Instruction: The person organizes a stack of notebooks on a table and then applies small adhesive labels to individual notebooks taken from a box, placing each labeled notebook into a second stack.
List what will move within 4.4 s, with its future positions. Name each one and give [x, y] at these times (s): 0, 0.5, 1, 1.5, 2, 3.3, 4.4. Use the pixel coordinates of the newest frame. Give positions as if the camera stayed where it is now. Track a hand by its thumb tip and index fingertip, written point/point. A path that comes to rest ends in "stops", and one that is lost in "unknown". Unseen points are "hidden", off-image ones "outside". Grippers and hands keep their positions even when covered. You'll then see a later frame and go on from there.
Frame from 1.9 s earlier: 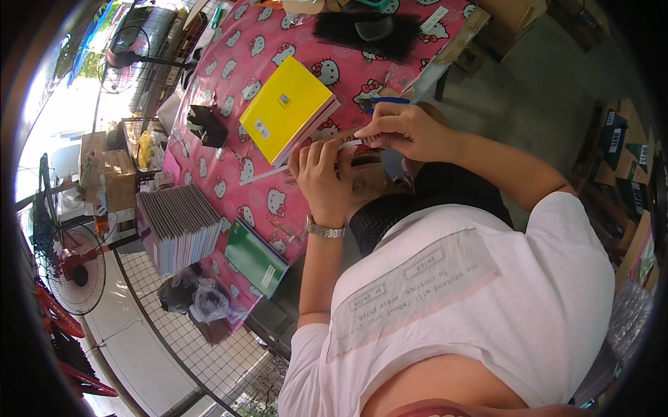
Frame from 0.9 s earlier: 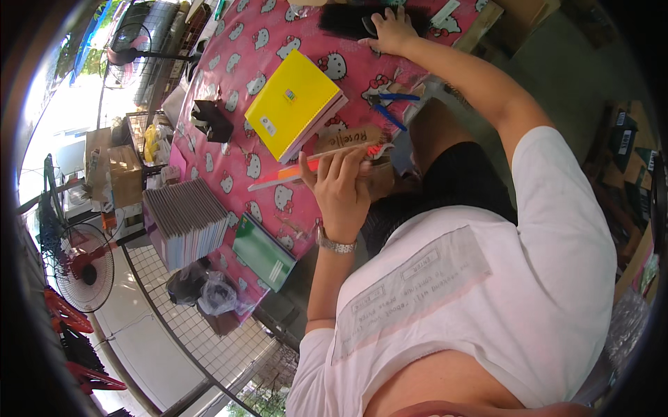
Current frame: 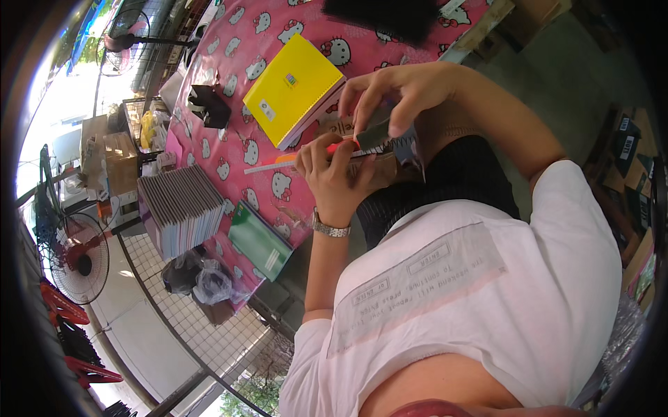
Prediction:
red notebook: [324, 153] [295, 159] [320, 154] [320, 158] [322, 148] [323, 145] [348, 136]
dark gray rubber pad: [375, 136] [376, 140] [355, 136] [333, 151] [308, 135] [258, 150] [338, 49]
black spiral coil: [405, 143] [436, 136] [408, 145] [417, 133] [389, 136] [350, 137] [345, 126]
left hand: [368, 156]/[352, 144] [367, 157]/[351, 143] [365, 157]/[344, 143] [340, 155]/[319, 147] [330, 154]/[303, 145] [286, 164]/[270, 158] [290, 153]/[279, 140]
right hand: [406, 141]/[363, 142] [400, 138]/[364, 138] [392, 150]/[351, 148] [363, 147]/[328, 145] [342, 142]/[307, 141] [288, 143]/[269, 149] [348, 54]/[347, 42]

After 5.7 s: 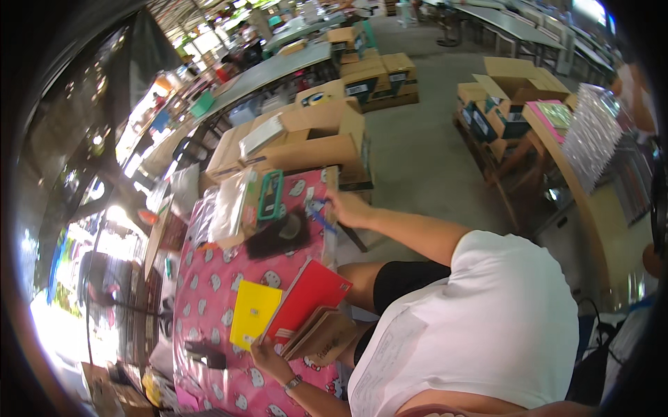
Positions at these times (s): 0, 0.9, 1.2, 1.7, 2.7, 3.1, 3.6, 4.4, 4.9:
red notebook: [308, 297] [292, 302] [288, 316] [288, 313] outside outside outside outside [291, 405]
blue-handled pliers: [320, 216] [264, 250] [299, 350] [294, 347] [282, 278] [310, 284] stops
black spiral coil: [286, 297] [285, 298] [290, 295] [288, 295] [223, 407] outside outside outside outside
left hand: [266, 338]/[262, 335] [270, 340]/[268, 340] [276, 340]/[270, 340] [278, 346]/[271, 341] outside outside outside outside [282, 322]/[270, 316]
right hand: [326, 205]/[328, 199] [280, 267]/[259, 236] [314, 352]/[284, 333] [307, 352]/[281, 332] [289, 281]/[270, 264] [300, 273]/[288, 266] [284, 243]/[281, 238] [273, 224]/[268, 225] [293, 251]/[288, 251]

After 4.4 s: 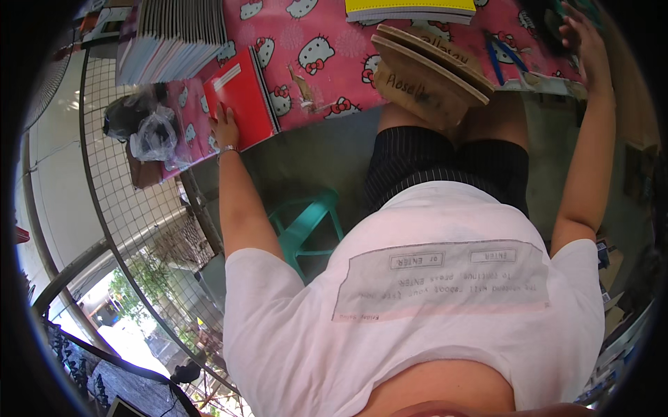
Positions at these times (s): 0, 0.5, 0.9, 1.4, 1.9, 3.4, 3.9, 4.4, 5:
yellow notebook: [410, 6] outside outside outside [469, 50] [441, 51] [443, 49] [452, 46] [442, 45]
dark gray rubber pad: [561, 31] [561, 31] [561, 31] [561, 31] [561, 31] [561, 31] outside [479, 14] [510, 32]
black spiral coil: hidden [563, 41] [564, 62] [578, 84] hidden [524, 128] [529, 137] [529, 127] [519, 130]
left hand: [229, 108]/[216, 102] [415, 12]/outside [410, 7]/outside outside [473, 60]/[486, 48] [484, 90]/[494, 76] [485, 97]/[492, 81] [491, 97]/[498, 85] [479, 94]/[480, 74]
right hand: [572, 15]/[562, 4] [569, 55]/[560, 40] [568, 79]/[561, 67] [581, 102]/[576, 74] [505, 115]/[523, 76] [518, 57]/[509, 40] [514, 15]/[517, 6] [485, 38]/[481, 27] [509, 48]/[494, 33]

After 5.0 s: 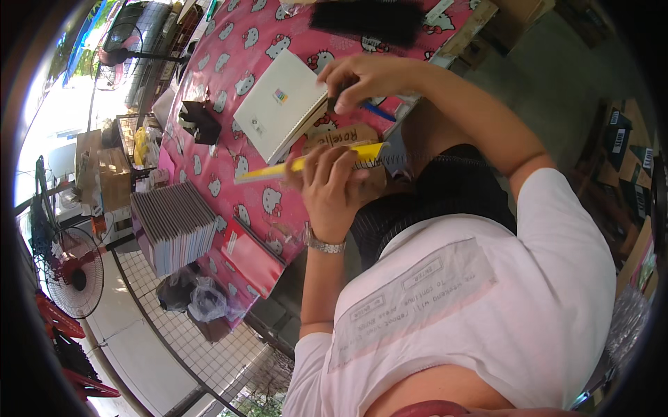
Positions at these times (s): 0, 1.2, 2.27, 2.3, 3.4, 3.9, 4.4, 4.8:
yellow notebook: [309, 163] [303, 168] [308, 164] [309, 165] [313, 160] [315, 162] [322, 147] [324, 145]
blue-handled pliers: [376, 108] [376, 108] [376, 108] [376, 108] hidden hidden [372, 94] [391, 80]
dark gray rubber pad: [339, 100] [347, 152] [302, 144] [297, 147] [257, 151] [275, 151] [370, 19] [370, 19]
black spiral coil: [412, 161] [387, 155] [378, 148] [381, 149] [348, 154] [332, 157] [331, 130] [317, 135]
left hand: [361, 168]/[346, 156] [352, 170]/[323, 156] [322, 171]/[295, 163] [321, 170]/[293, 163] [280, 179]/[262, 169] [277, 176]/[261, 168] [256, 173]/[255, 167] [262, 170]/[256, 162]
right hand: [348, 113]/[340, 105] [349, 170]/[338, 153] [305, 167]/[307, 142] [302, 169]/[306, 148] [255, 168]/[265, 163] [278, 158]/[283, 146] [382, 103]/[372, 76] [355, 136]/[343, 60]

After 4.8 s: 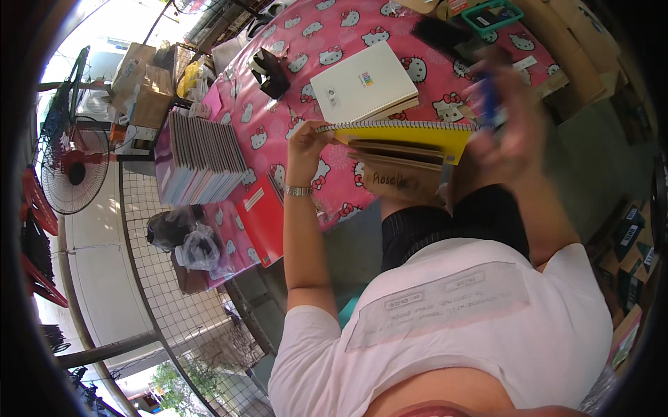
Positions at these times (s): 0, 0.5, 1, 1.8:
yellow notebook: [399, 136] [408, 126] [248, 173] [266, 222]
blue-handled pliers: [487, 102] [349, 152] [440, 97] [456, 126]
black spiral coil: [397, 124] [402, 103] [247, 171] [283, 209]
left hand: [331, 134]/[329, 124] [337, 129]/[334, 125] [204, 224]/[193, 219] [258, 260]/[256, 264]
right hand: [466, 127]/[474, 68] [350, 175]/[349, 144] [434, 118]/[425, 78] [459, 69]/[462, 59]

